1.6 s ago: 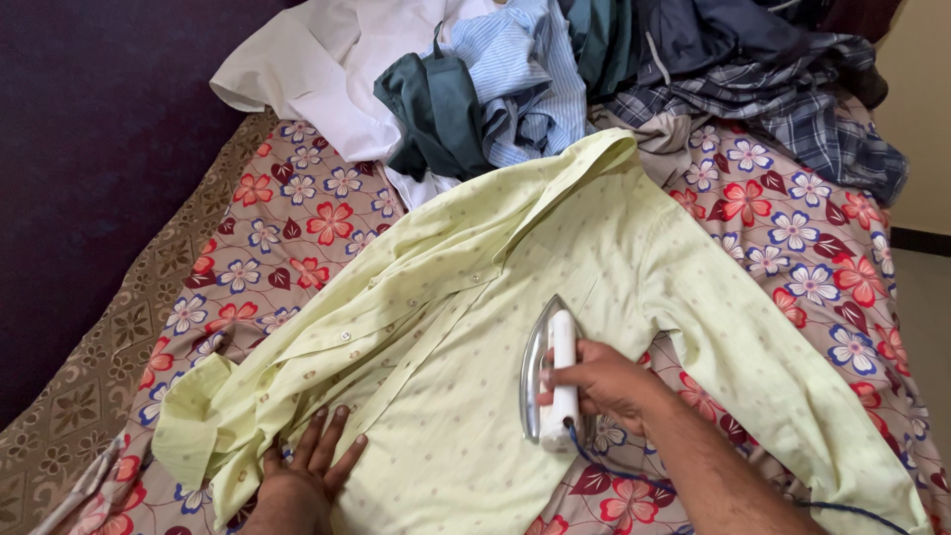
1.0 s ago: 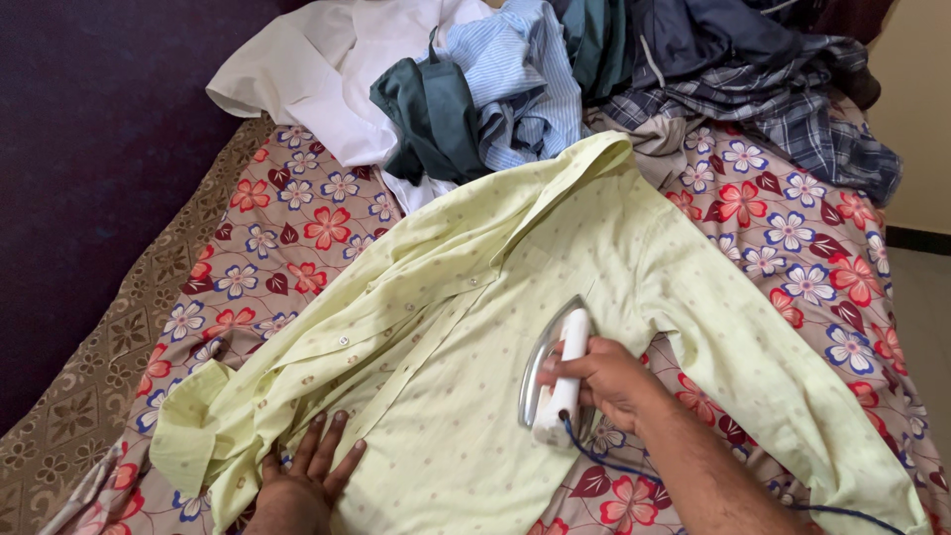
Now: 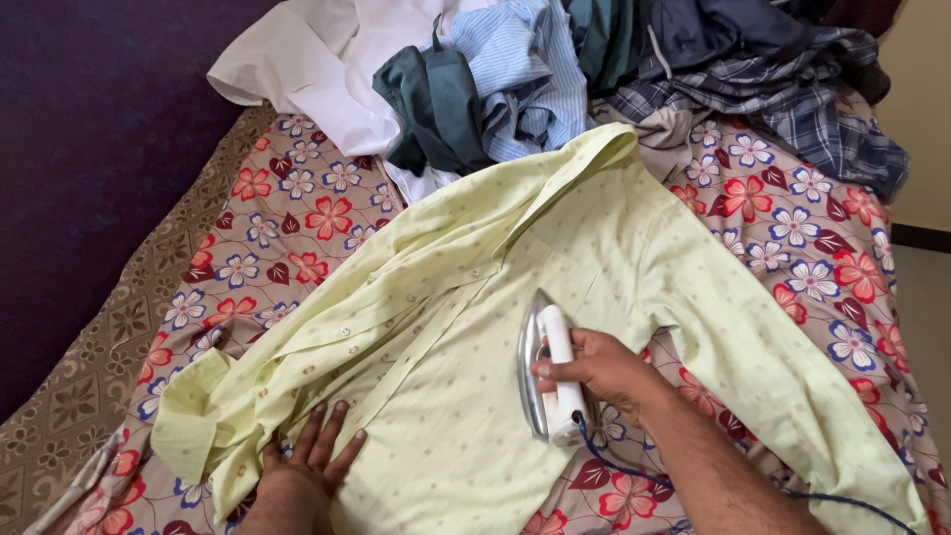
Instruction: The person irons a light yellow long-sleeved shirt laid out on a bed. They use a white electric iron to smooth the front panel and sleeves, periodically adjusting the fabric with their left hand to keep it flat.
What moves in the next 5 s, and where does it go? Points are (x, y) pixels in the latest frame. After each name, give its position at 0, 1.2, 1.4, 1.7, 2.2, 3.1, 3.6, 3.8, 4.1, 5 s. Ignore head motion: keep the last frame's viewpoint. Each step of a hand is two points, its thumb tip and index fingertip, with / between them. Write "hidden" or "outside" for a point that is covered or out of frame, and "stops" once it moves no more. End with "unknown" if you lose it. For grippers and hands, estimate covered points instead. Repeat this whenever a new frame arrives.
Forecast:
white electric iron: (551, 372) (531, 401) (528, 408) (530, 392) (545, 354) (542, 370) (518, 425) (521, 429) (518, 411) (572, 339)
left hand: outside/(361, 431) outside/(368, 432) outside/(366, 429) outside/(367, 429) outside/(364, 428) (491, 451)/(450, 394) (496, 459)/(434, 409) (494, 464)/(427, 414) (500, 458)/(429, 414) (500, 458)/(429, 416)
right hand: (541, 369)/(540, 349) (533, 417)/(523, 388) (531, 430)/(517, 400) (527, 401)/(518, 375) (539, 350)/(542, 333) (537, 366)/(530, 345) (534, 432)/(507, 407) (542, 439)/(511, 411) (536, 422)/(507, 379) (581, 319)/(572, 314)

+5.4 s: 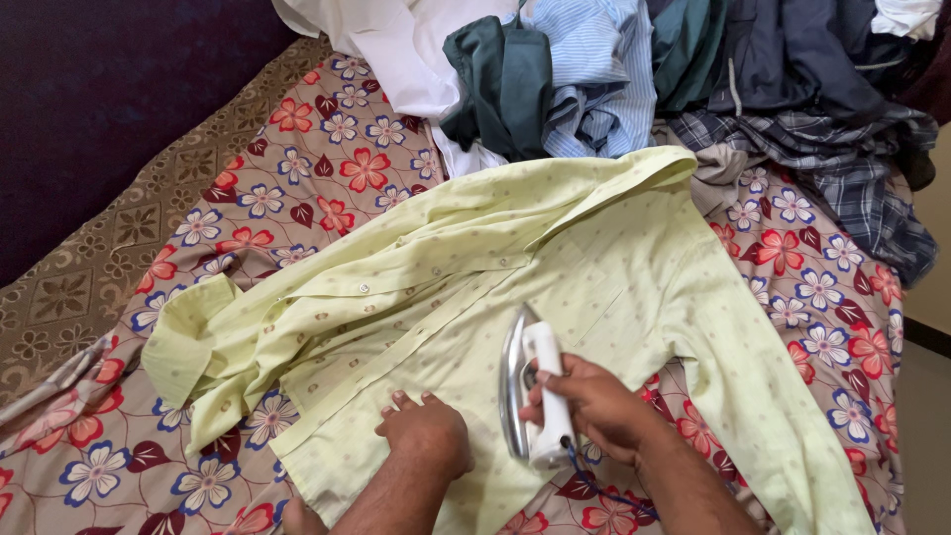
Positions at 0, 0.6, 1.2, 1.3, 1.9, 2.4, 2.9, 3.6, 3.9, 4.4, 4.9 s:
white electric iron: (536, 388) (507, 420) (590, 348) (590, 349) (527, 368) (539, 346) (561, 325) (495, 405) (483, 420) (482, 434) (484, 451)
left hand: (449, 461)/(421, 393) (436, 470)/(421, 403) (439, 481)/(420, 404) (439, 480)/(420, 404) (439, 481)/(419, 401) (443, 482)/(419, 401) (446, 485)/(420, 400) (440, 487)/(421, 407) (432, 500)/(417, 435) (421, 500)/(409, 478) (404, 418)/(400, 409)
right hand: (543, 373)/(531, 372) (507, 417)/(496, 411) (595, 340)/(605, 313) (590, 363)/(606, 314) (560, 434)/(524, 367) (542, 405)/(539, 341) (561, 374)/(563, 326) (548, 478)/(507, 441) (545, 480)/(494, 448) (549, 491)/(497, 459) (554, 504)/(498, 482)

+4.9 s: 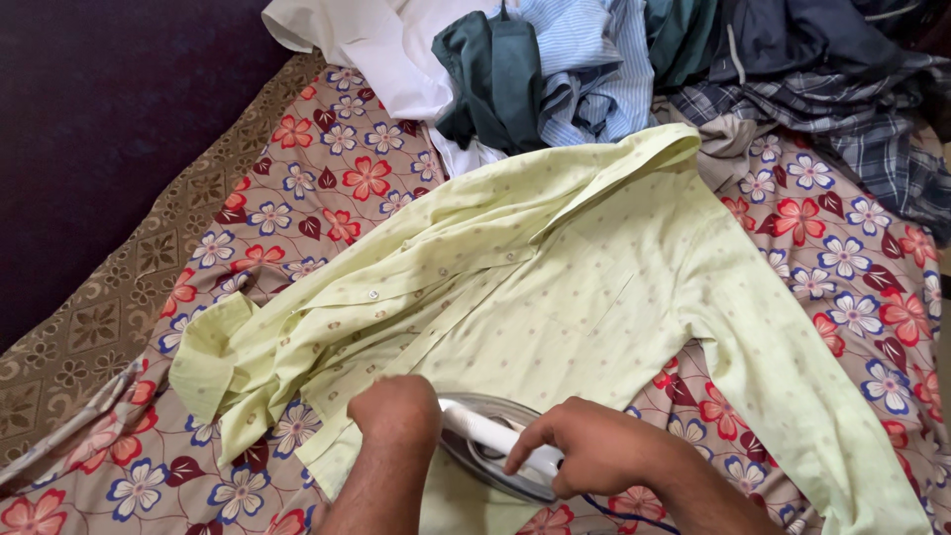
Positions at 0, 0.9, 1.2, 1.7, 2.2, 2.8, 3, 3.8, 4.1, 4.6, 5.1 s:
white electric iron: (496, 441) (541, 392) (587, 358) (598, 341) (623, 319) (617, 325) (616, 325) (590, 357) stops
left hand: (420, 413)/(416, 405) (462, 364)/(447, 360) (471, 392)/(448, 363) (477, 393)/(449, 368) (477, 400)/(450, 366) (478, 403)/(451, 368) (478, 402)/(450, 365) (479, 404)/(449, 361) (480, 406)/(446, 369) (484, 415)/(446, 366) (485, 413)/(446, 368)
right hand: (569, 489)/(512, 471) (604, 445)/(558, 403) (607, 400)/(593, 357) (601, 386)/(598, 331) (617, 365)/(628, 312) (614, 369)/(635, 304) (609, 366)/(623, 302) (585, 416)/(581, 351) stops

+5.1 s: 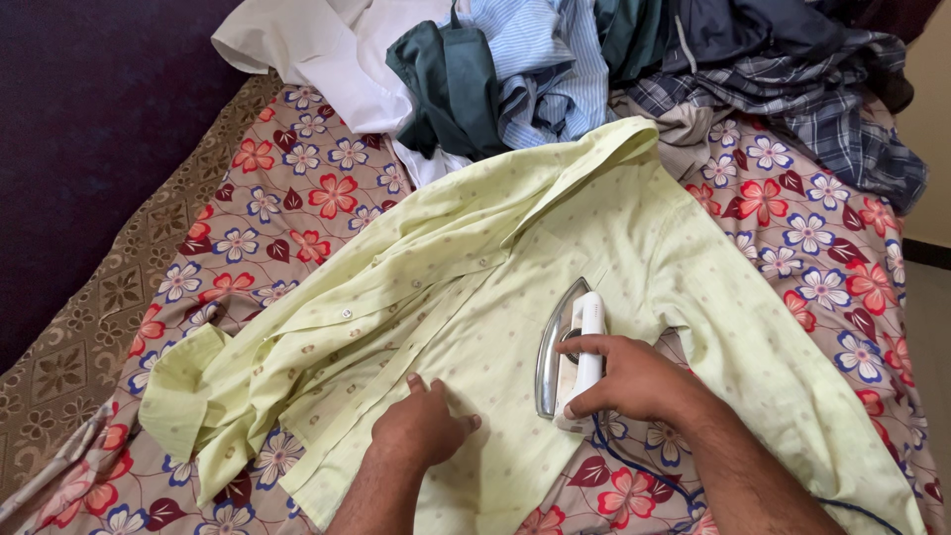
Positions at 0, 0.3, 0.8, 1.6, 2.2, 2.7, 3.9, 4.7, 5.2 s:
white electric iron: (571, 354) (574, 338) (579, 342) (626, 320) (864, 333) (872, 326) stops
light yellow long-sleeved shirt: (496, 311) (496, 311) (496, 311) (496, 311) (496, 311) (507, 314) (549, 261) (542, 282) (545, 279)
left hand: (473, 423)/(432, 381) (474, 421)/(433, 381) (474, 422)/(433, 383) (473, 421)/(434, 382) (473, 417)/(437, 385) (458, 388)/(436, 375) (450, 85)/(437, 78) (513, 196)/(509, 192) (546, 178)/(539, 144)
right hand: (572, 417)/(561, 351) (572, 393)/(571, 324) (579, 394)/(572, 334) (650, 355)/(631, 303) (915, 380)/(887, 332) (675, 325)/(682, 288) (735, 262)/(750, 244) (694, 266)/(691, 256) (680, 268)/(707, 228)

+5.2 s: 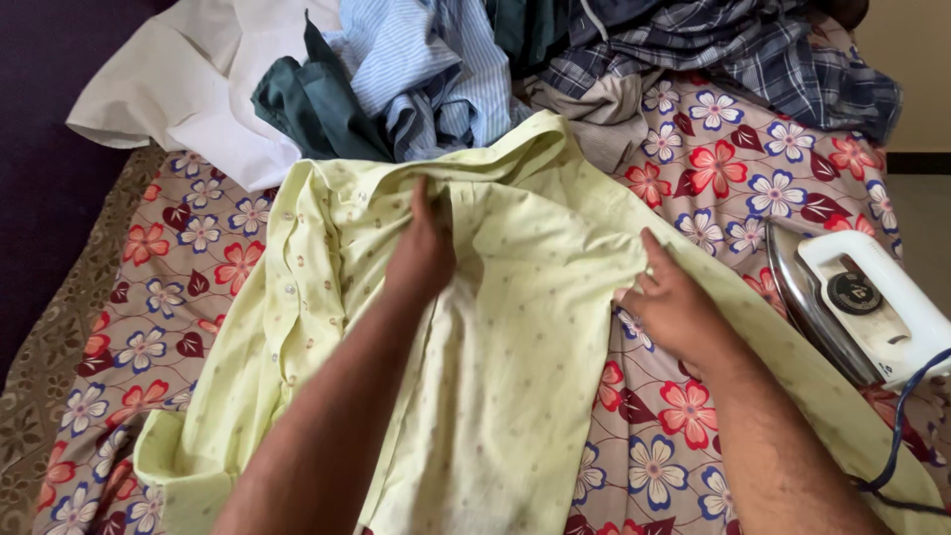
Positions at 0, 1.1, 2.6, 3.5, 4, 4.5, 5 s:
white electric iron: (854, 305) (843, 289) (581, 412) (531, 417) (509, 438) (507, 435) (484, 471)
light yellow long-sleeved shirt: (475, 334) (454, 352) (430, 369) stops
left hand: (445, 222)/(428, 185) (363, 463)/(346, 459) outside outside/(397, 465) outside/(374, 466) outside/(365, 471) outside/(339, 486)
right hand: (619, 293)/(643, 235) (756, 327)/(783, 282) (585, 418)/(584, 401) (517, 435)/(516, 423) (493, 467)/(495, 437) (525, 496)/(498, 401) (522, 515)/(466, 451)

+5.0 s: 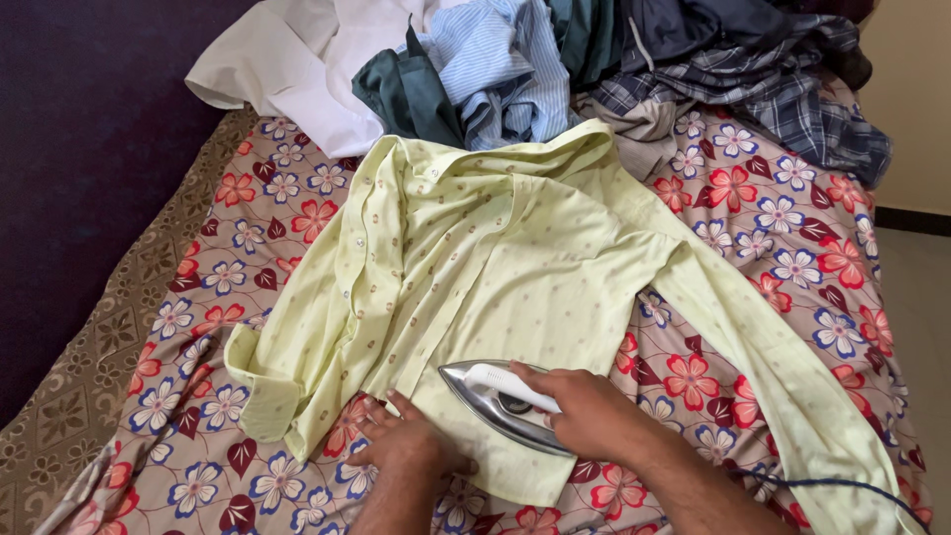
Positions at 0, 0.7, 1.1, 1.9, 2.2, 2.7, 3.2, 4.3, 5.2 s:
white electric iron: (510, 401) (508, 395) (497, 400) (473, 442) (469, 441) (493, 459) (525, 396) (549, 408) (535, 407)
left hand: (479, 467)/(389, 393) (431, 473)/(342, 397) (437, 493)/(345, 395) (427, 508)/(346, 391) (424, 506)/(347, 389) (426, 505)/(347, 391) (431, 434)/(352, 389) (427, 434)/(349, 390) (438, 460)/(351, 396)
right hand: (550, 415)/(509, 363) (539, 411)/(516, 368) (525, 420)/(497, 377) (518, 456)/(468, 415) (509, 466)/(461, 421) (506, 478)/(508, 468) (519, 402)/(523, 402) (545, 411)/(539, 405) (528, 408)/(526, 396)

